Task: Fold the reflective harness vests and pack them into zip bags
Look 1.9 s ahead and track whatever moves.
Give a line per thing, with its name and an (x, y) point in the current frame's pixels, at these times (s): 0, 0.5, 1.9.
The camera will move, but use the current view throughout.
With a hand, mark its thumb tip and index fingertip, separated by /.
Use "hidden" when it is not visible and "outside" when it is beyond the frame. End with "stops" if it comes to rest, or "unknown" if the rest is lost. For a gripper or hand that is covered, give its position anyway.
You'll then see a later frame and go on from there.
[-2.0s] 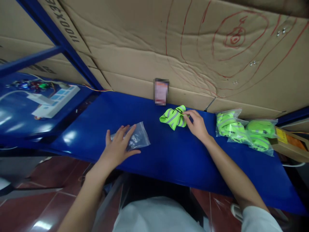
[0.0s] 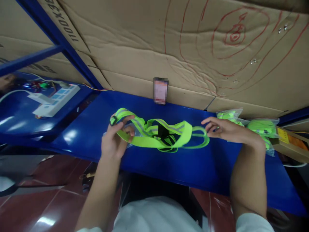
neon green reflective harness vest: (159, 135) (162, 141) (174, 152)
left hand: (124, 121)/(122, 119) (158, 140)/(160, 126) (171, 140)/(168, 135)
right hand: (207, 133)/(202, 125) (172, 142)/(168, 130) (176, 147)/(176, 131)

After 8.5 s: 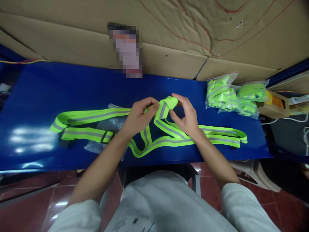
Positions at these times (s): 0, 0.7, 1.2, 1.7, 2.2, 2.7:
neon green reflective harness vest: (158, 126) (159, 124) (164, 126) (165, 129) (172, 124) (161, 118)
left hand: (160, 104)/(160, 109) (162, 108)/(157, 115) (168, 117)/(162, 122) (168, 122)/(171, 123) (174, 128)/(176, 124) (132, 137)/(135, 131)
right hand: (171, 111)/(171, 95) (175, 108)/(174, 98) (174, 103)/(170, 95) (170, 115)/(155, 101) (159, 97)/(156, 96) (189, 138)/(183, 131)

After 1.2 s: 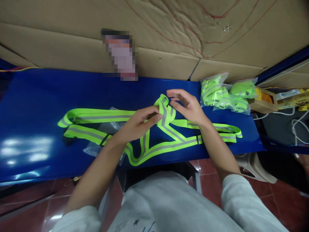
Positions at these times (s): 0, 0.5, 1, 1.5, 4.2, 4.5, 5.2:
neon green reflective harness vest: (162, 126) (162, 128) (169, 124) (159, 119) (154, 125) (153, 122) (160, 144)
left hand: (165, 117)/(160, 123) (165, 122)/(168, 123) (172, 127)/(174, 124) (131, 139)/(133, 133) unknown
right hand: (170, 104)/(166, 95) (167, 115)/(152, 102) (155, 98)/(152, 97) (187, 136)/(181, 130) (218, 125)/(218, 116) (212, 116)/(216, 111) (227, 114)/(235, 104)

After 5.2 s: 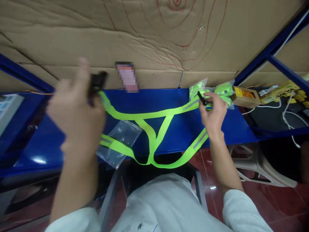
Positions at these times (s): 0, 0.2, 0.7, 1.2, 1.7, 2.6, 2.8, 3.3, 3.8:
neon green reflective harness vest: (154, 132) (158, 133) (162, 130) (163, 126) (161, 127) (149, 119) (149, 121) (146, 125) (136, 120)
right hand: (201, 103)/(204, 95) (189, 108)/(184, 96) (182, 109)/(182, 92) (181, 104)/(174, 86) (166, 114)/(162, 96) (194, 94)/(193, 96) (193, 104)/(191, 104) (177, 104)/(170, 105) (174, 113)/(163, 118)

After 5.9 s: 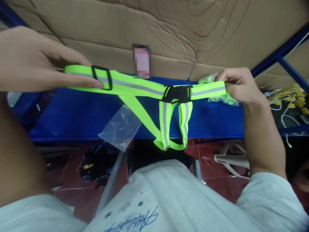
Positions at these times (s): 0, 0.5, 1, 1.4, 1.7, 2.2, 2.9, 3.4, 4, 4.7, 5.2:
neon green reflective harness vest: (164, 103) (164, 120) (163, 116) (162, 117) (162, 113) (180, 84) (191, 101) (182, 108) (178, 107) (188, 111) (176, 114)
right hand: (216, 90)/(219, 89) (211, 116)/(206, 114) (190, 103)/(181, 104) (166, 114)/(167, 110) (172, 103)/(168, 98) unknown

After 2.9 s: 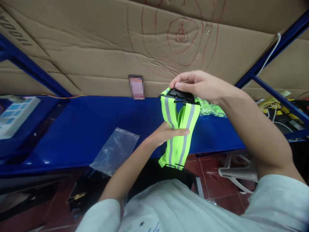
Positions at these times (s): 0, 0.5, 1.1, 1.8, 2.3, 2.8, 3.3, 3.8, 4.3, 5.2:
neon green reflective harness vest: (178, 124) (173, 127) (168, 129) (178, 131) (169, 133) (170, 135) (169, 137) (163, 137) (163, 139) (166, 136)
left hand: (191, 135)/(189, 123) (186, 137)/(183, 129) (175, 128)/(173, 110) (185, 141)/(188, 147) (176, 134)/(178, 142) (180, 140)/(181, 141) (178, 145)/(181, 146) (173, 143)/(174, 144) (172, 139)/(175, 137) (172, 142)/(174, 137)
right hand: (171, 88)/(168, 92) (175, 116)/(167, 103) (174, 118)/(164, 109) (175, 111)/(176, 119) (172, 127)/(167, 121) (171, 129)/(179, 131) (167, 127)/(168, 131) (160, 137)/(159, 126) (162, 130)/(162, 129) (163, 119)/(163, 126)

